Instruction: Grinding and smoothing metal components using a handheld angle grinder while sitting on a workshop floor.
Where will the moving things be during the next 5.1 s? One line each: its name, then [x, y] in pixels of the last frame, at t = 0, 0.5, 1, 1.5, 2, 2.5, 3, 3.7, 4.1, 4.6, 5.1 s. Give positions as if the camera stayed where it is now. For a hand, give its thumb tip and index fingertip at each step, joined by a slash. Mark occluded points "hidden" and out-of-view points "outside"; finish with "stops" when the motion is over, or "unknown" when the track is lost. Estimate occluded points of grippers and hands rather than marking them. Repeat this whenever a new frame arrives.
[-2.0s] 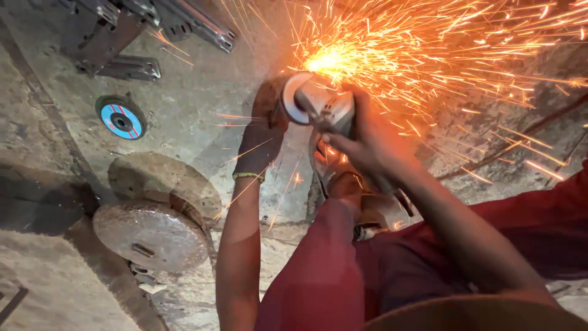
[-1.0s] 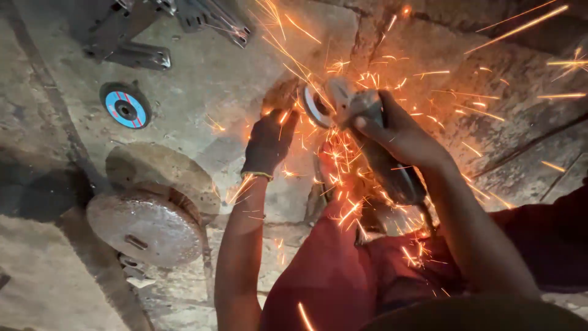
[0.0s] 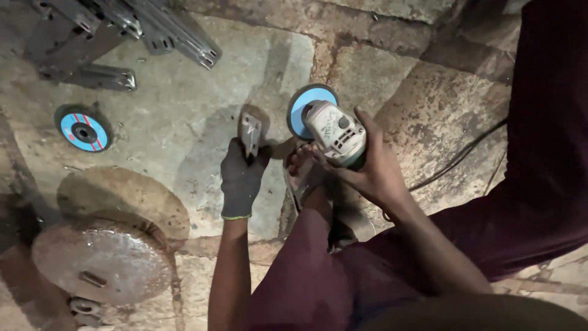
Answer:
angle grinder with blue disc: [342, 142] [348, 139] [351, 136] [351, 138] [339, 142] [338, 141] [354, 135] [365, 131] [369, 127] [361, 130] [348, 134]
slotted steel bracket: [250, 133] [251, 136] [250, 136] [264, 138] [268, 138] [268, 134] [274, 130] [280, 127] [275, 133] [276, 129] [258, 142]
left hand: [269, 148]/[251, 150] [269, 155]/[247, 157] [259, 154]/[235, 126] [265, 153]/[270, 154] [273, 153]/[264, 152] [277, 150]/[263, 151] [281, 150]/[264, 149] [278, 154]/[265, 149] [268, 166]/[255, 134] [275, 157]/[258, 147] [264, 155]/[253, 150]
right hand: [329, 169]/[363, 109] [335, 166]/[361, 111] [342, 157]/[363, 113] [340, 159]/[362, 113] [328, 171]/[360, 110] [327, 170]/[360, 108] [336, 156]/[386, 105] [347, 150]/[389, 103] [350, 145]/[389, 101] [342, 154]/[382, 102] [333, 157]/[375, 104]

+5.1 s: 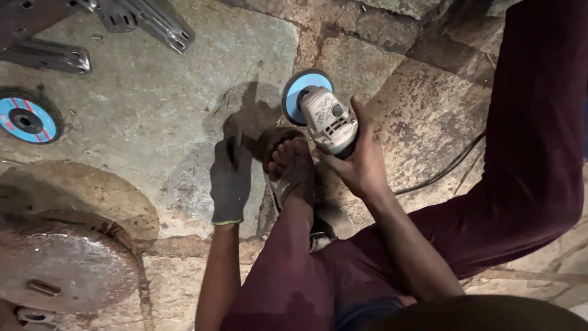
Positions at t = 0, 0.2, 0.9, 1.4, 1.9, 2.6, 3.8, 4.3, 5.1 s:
angle grinder with blue disc: [333, 128] [330, 128] [324, 136] [322, 139] [337, 126] [336, 132] [350, 122] [352, 120] [355, 116]
slotted steel bracket: [238, 133] [229, 129] [208, 151] [216, 127] [216, 131] [235, 130] [216, 137] [218, 138] [216, 151]
left hand: [244, 147]/[232, 142] [231, 146]/[228, 140] [204, 152]/[224, 153] [226, 150]/[224, 141] [227, 161]/[220, 149] [236, 130]/[235, 110] [195, 141]/[216, 128] [197, 143]/[219, 129] [224, 156]/[243, 157]
right hand: [317, 151]/[360, 98] [315, 153]/[357, 100] [308, 164]/[352, 104] [310, 166]/[349, 109] [319, 150]/[358, 99] [318, 160]/[362, 103] [330, 142]/[374, 101] [331, 142]/[375, 101] [333, 143]/[378, 95]

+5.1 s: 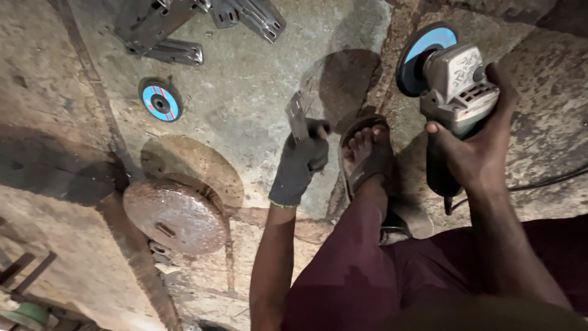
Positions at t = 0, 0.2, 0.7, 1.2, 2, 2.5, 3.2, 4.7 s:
angle grinder with blue disc: [459, 99] [458, 100] [454, 101] [438, 99] [393, 85] [396, 84] [401, 89] [455, 92]
slotted steel bracket: [300, 124] [297, 132] [323, 119] [345, 130] [353, 104] [360, 105] [346, 108] [304, 97]
left hand: [306, 130]/[324, 134] [317, 144]/[330, 145] [337, 126]/[345, 127] [340, 123]/[345, 120] [358, 127]/[353, 126] [362, 128]/[344, 130] [357, 129]/[347, 116] [334, 117]/[331, 105]
right hand: [425, 129]/[498, 74] [423, 128]/[495, 77] [423, 131]/[495, 67] [415, 134]/[477, 63] [399, 122]/[417, 47] [396, 115]/[418, 50] [395, 125]/[428, 53] [432, 120]/[481, 62]

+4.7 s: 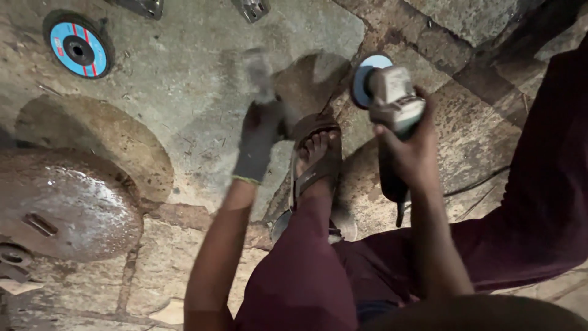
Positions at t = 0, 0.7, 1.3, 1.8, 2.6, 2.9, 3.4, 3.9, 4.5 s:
angle grinder with blue disc: [397, 109] [407, 110] [395, 116] [325, 116] [341, 94] [334, 95] [333, 96] [345, 94] [342, 91]
slotted steel bracket: [262, 85] [291, 96] [296, 128] [294, 130] [294, 116] [292, 119] [294, 117] [288, 108] [296, 114]
left hand: [290, 111]/[287, 100] [303, 108]/[298, 75] [300, 124]/[297, 111] [267, 106]/[307, 112] [268, 112]/[301, 119] [271, 113]/[298, 125] [276, 116]/[291, 119] [267, 106]/[293, 113] [278, 113]/[283, 116]
right hand: [377, 129]/[417, 89] [387, 129]/[426, 90] [376, 139]/[420, 96] [321, 147]/[345, 88] [331, 123]/[366, 69] [330, 129]/[355, 63] [333, 128]/[353, 63] [334, 127]/[369, 64] [331, 126]/[367, 61]

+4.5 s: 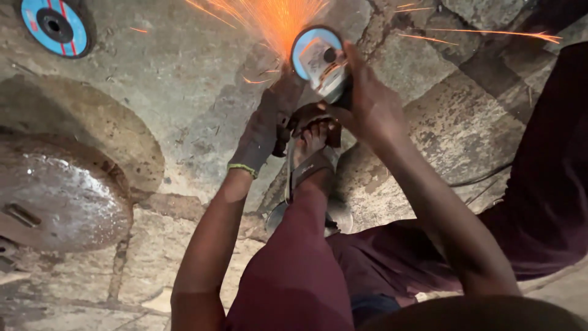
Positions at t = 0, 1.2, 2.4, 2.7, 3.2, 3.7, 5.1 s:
angle grinder with blue disc: [331, 76] [369, 111] [381, 115] [372, 114] [388, 108] [396, 103] [382, 111]
slotted steel bracket: [287, 103] [284, 105] [276, 109] [276, 114] [256, 81] [246, 92] [286, 99]
left hand: [267, 103]/[274, 105] [293, 117]/[281, 115] [289, 122]/[279, 114] [292, 123]/[282, 112] [277, 110]/[274, 112] [265, 115]/[257, 97] [289, 118]/[272, 81]
right hand: [322, 114]/[355, 41] [354, 136]/[389, 92] [366, 139]/[397, 95] [361, 140]/[379, 90] [375, 132]/[400, 89] [381, 121]/[412, 82] [365, 137]/[401, 91]

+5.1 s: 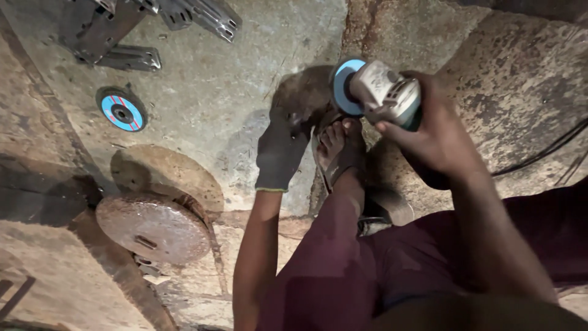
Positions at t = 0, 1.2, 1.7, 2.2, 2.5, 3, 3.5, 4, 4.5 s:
angle grinder with blue disc: [391, 99] [359, 107] [364, 105] [368, 102] [371, 101] [329, 94] [340, 90] [355, 90] [337, 99]
slotted steel bracket: [299, 109] [330, 109] [312, 113] [310, 89] [296, 110] [281, 119] [290, 119] [285, 110] [280, 106]
left hand: [305, 125]/[281, 96] [334, 121]/[311, 91] [312, 130]/[309, 100] [321, 112]/[312, 82] [303, 117]/[291, 93] [288, 125]/[281, 109] [294, 121]/[289, 110] [284, 116]/[268, 102] [285, 112]/[272, 101]
right hand: [376, 131]/[412, 71] [330, 138]/[328, 82] unknown

